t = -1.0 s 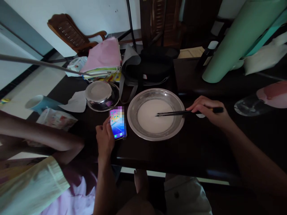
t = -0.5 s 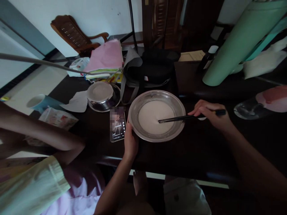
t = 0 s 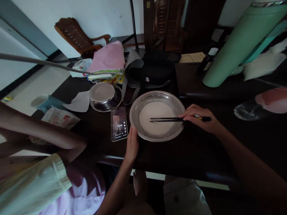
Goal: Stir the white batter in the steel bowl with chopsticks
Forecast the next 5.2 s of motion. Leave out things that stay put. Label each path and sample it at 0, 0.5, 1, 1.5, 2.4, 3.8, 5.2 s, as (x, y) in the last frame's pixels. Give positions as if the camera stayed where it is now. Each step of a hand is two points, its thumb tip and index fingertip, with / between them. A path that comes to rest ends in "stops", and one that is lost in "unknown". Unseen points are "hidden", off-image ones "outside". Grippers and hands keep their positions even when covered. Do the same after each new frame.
pair of black chopsticks: (180, 119) (195, 114) (190, 120) (185, 116) (193, 118) (182, 118) (196, 114)
right hand: (189, 117)/(187, 120) (198, 109)/(194, 116) (196, 111)/(192, 119) (192, 114)/(189, 118) (196, 110)/(192, 119) (189, 116)/(186, 119) (199, 107)/(195, 115)

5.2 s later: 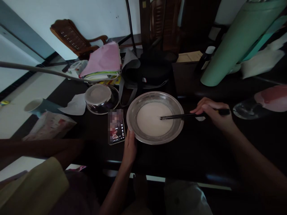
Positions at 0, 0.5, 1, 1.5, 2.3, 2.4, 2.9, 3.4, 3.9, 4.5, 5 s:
pair of black chopsticks: (194, 115) (193, 118) (188, 121) (182, 118) (181, 119) (189, 115) (191, 119) (183, 120) (185, 116) (189, 121) (181, 120)
right hand: (197, 108)/(193, 116) (197, 108)/(194, 118) (194, 111)/(191, 120) (188, 116)/(185, 120) (188, 116)/(185, 120) (191, 112)/(189, 118) (193, 111)/(191, 120) (189, 114)/(187, 121) (190, 113)/(188, 119) (192, 112)/(190, 121) (188, 116)/(185, 122)

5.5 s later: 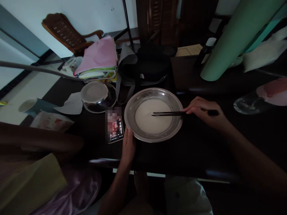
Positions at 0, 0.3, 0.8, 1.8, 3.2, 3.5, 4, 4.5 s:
pair of black chopsticks: (185, 113) (181, 118) (187, 114) (183, 120) (192, 114) (182, 115) (191, 114) (189, 118)

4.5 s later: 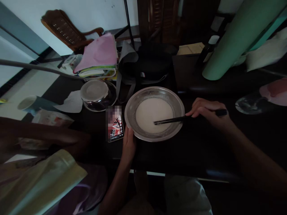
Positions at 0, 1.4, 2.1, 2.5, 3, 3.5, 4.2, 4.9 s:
pair of black chopsticks: (190, 118) (185, 113) (180, 116) (180, 116) (187, 113) (191, 117) (192, 113) (183, 113)
right hand: (193, 109)/(190, 119) (189, 110)/(186, 116) (187, 114)/(184, 118) (187, 113)/(184, 118) (190, 109)/(187, 116) (193, 109)/(189, 119) (192, 108)/(189, 117) (187, 112)/(184, 116)

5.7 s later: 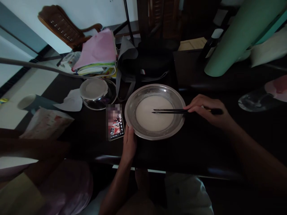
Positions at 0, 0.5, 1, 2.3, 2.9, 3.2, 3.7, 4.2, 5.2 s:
pair of black chopsticks: (187, 111) (197, 114) (187, 117) (181, 114) (193, 114) (188, 110) (193, 113) (188, 117) (184, 111)
right hand: (191, 110)/(188, 116) (196, 105)/(194, 116) (192, 109)/(189, 118) (187, 112)/(184, 117) (194, 107)/(191, 116) (191, 108)/(188, 114) (193, 106)/(190, 115) (190, 109)/(188, 118) (189, 110)/(186, 115)

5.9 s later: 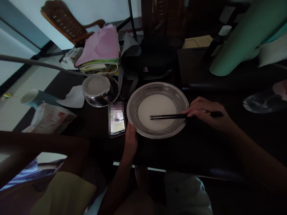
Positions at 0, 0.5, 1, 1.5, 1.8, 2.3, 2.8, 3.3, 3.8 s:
pair of black chopsticks: (186, 116) (186, 112) (196, 110) (196, 114) (197, 110) (197, 114) (188, 115) (185, 112) (197, 109)
right hand: (192, 111)/(189, 117) (192, 111)/(188, 115) (197, 105)/(194, 113) (198, 106)/(194, 115) (198, 105)/(195, 113) (198, 105)/(195, 115) (193, 110)/(191, 117) (191, 111)/(188, 115) (198, 104)/(194, 113)

